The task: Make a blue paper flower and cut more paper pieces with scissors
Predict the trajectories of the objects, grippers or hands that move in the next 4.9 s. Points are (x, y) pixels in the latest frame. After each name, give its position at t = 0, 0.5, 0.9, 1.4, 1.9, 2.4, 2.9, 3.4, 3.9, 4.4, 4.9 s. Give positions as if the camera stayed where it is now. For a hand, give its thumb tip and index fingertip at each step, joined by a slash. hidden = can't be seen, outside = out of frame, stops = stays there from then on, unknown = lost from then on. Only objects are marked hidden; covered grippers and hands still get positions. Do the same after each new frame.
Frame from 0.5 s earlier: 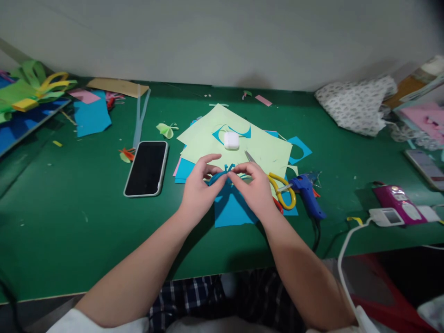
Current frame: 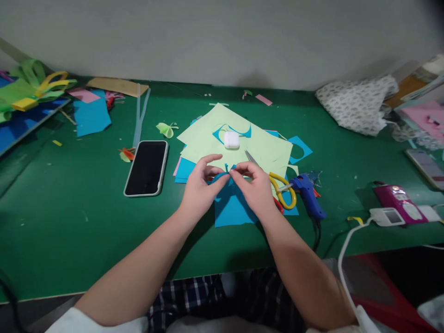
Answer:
blue folded paper flower: (222, 178) (222, 177) (225, 174) (226, 173) (227, 171) (227, 173) (226, 171) (224, 169) (233, 178) (237, 182) (237, 183)
blue hot glue gun: (306, 191) (306, 191) (306, 191) (306, 191) (306, 191) (306, 191) (306, 191) (306, 191) (306, 191) (337, 190) (282, 199)
thin curled blue paper strip: (233, 167) (236, 168) (236, 167) (236, 170) (235, 175) (235, 175) (235, 172) (245, 187) hidden hidden hidden
left hand: (229, 176)/(222, 157) (227, 176)/(223, 158) (227, 176)/(226, 173) (224, 176)/(225, 174) (224, 178)/(226, 174) (225, 177)/(227, 175) (225, 175)/(226, 172) (219, 169)/(216, 168) (228, 176)/(226, 177) (232, 179)/(229, 181) (233, 180)/(231, 182)
right hand: (232, 171)/(234, 171) (234, 171)/(238, 164) (237, 172)/(240, 163) (233, 173)/(231, 168) (236, 176)/(232, 173) (237, 176)/(233, 174) (237, 173)/(235, 172) (244, 188)/(244, 190) (295, 183)/(296, 181) (325, 191)/(326, 185) (279, 217)/(272, 223)

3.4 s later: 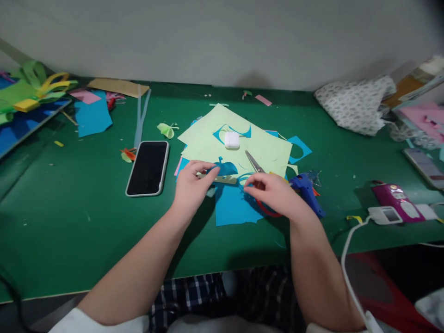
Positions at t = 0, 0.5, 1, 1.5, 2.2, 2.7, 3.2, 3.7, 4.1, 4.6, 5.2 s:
blue folded paper flower: (225, 168) (234, 178) (238, 182) stops
blue hot glue gun: (306, 189) (306, 189) (336, 189) (282, 197) (275, 200) (276, 202) (278, 199) stops
left hand: (220, 169)/(217, 168) (229, 176)/(226, 176) (233, 178)/(230, 181) (234, 180)/(232, 181) stops
right hand: (245, 187)/(245, 190) (295, 182)/(296, 180) (325, 190)/(325, 185) (280, 216)/(273, 221) (274, 219)/(272, 222) (273, 222)/(273, 228) (274, 220)/(270, 219) (272, 222)/(272, 228) (274, 222)/(272, 225) stops

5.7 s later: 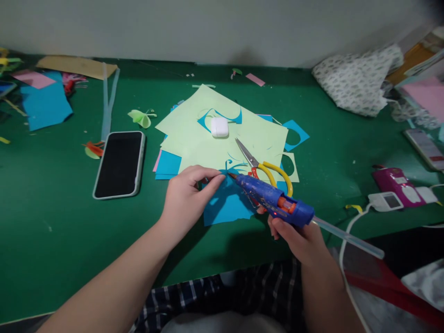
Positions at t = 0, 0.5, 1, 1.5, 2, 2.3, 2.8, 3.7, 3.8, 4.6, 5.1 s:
blue folded paper flower: (228, 177) (229, 178) (229, 178) (229, 177) (228, 175) (228, 174) (228, 173) (209, 159) (211, 160) (214, 162) (214, 162)
blue hot glue gun: (276, 201) (279, 200) (280, 200) (279, 200) (279, 202) (278, 203) (274, 201) (307, 189) stops
left hand: (221, 177)/(222, 178) (222, 178)/(223, 178) (222, 177)/(223, 179) (222, 178)/(223, 178) (221, 177)/(222, 178) (221, 177)/(221, 177) (221, 176)/(221, 176) (199, 159)/(199, 158) (199, 159)/(199, 159) (204, 161)/(204, 162) (203, 161)/(203, 162)
right hand: (271, 220)/(269, 222) (271, 216)/(266, 216) (272, 217)/(267, 215) (272, 217)/(268, 216) (271, 218)/(269, 220) (271, 220)/(268, 220) (270, 220)/(267, 223) (294, 189)/(297, 179) (264, 195)/(263, 184) (226, 192)/(226, 189) (226, 194)/(230, 187)

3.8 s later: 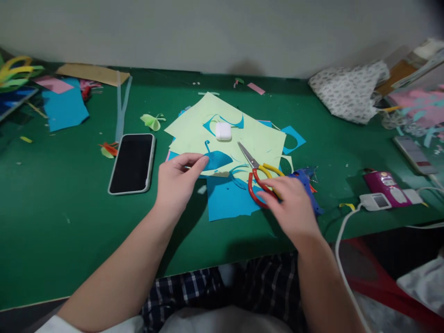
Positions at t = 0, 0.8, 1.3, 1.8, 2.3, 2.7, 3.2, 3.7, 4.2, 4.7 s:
blue folded paper flower: (216, 160) (219, 163) (219, 162) (229, 173) (230, 176) stops
thin curled blue paper strip: hidden (230, 188) (235, 188) (244, 163) (237, 165) (235, 165) (235, 162) (236, 162) (239, 164) (238, 166)
left hand: (206, 159)/(206, 159) (211, 161)/(210, 162) (210, 161)/(209, 162) (222, 171)/(221, 172) (225, 174)/(225, 176) (226, 175)/(226, 176) stops
right hand: (263, 193)/(262, 183) (229, 190)/(228, 188) (229, 190)/(233, 185) (244, 165)/(247, 144) (239, 167)/(239, 139) (241, 168)/(237, 138) (236, 170)/(238, 139) (237, 170)/(245, 135) (241, 167)/(250, 135) (239, 168)/(254, 135)

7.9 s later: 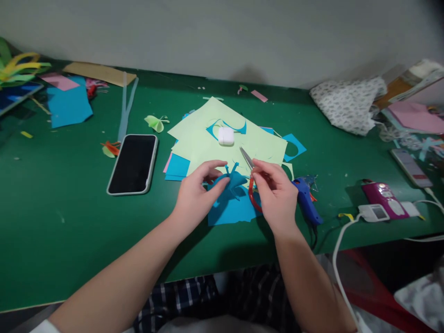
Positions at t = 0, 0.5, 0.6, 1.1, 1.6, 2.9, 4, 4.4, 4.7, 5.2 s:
thin curled blue paper strip: (235, 167) (242, 176) (242, 176) (243, 176) (242, 176) (238, 173) (238, 172) (237, 176) stops
left hand: (228, 179)/(226, 163) (232, 183)/(232, 166) (232, 183)/(231, 166) (231, 182)/(231, 166) (232, 183)/(230, 166) (230, 181)/(228, 164) (230, 181)/(229, 166) (231, 180)/(230, 177) stops
right hand: (258, 174)/(253, 161) (242, 178)/(240, 177) (241, 178)/(240, 177) (242, 177)/(240, 177) (240, 177)/(240, 178) (237, 179)/(238, 169) (237, 181)/(240, 164) (237, 185)/(238, 164) stops

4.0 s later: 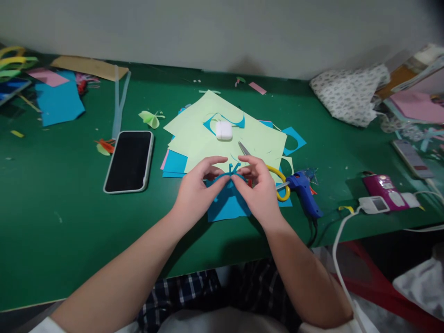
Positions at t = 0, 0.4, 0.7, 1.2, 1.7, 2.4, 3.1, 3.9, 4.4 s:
blue folded paper flower: (228, 178) (229, 179) (229, 181) (229, 180) (229, 180) (225, 178) (224, 182) (229, 167) (229, 167)
left hand: (228, 177)/(227, 161) (229, 175)/(228, 173) (228, 176)/(228, 176) (226, 175)/(226, 175) (226, 174)/(227, 175) (225, 175)/(222, 156) (226, 177)/(222, 161) (230, 184)/(237, 183) (228, 183)/(232, 185)
right hand: (236, 177)/(239, 159) (236, 180)/(237, 158) (234, 181)/(236, 159) (233, 180)/(236, 158) (233, 180)/(236, 159) (239, 173)/(242, 156) (259, 168)/(256, 168) (235, 178)/(238, 183) (233, 179)/(235, 185)

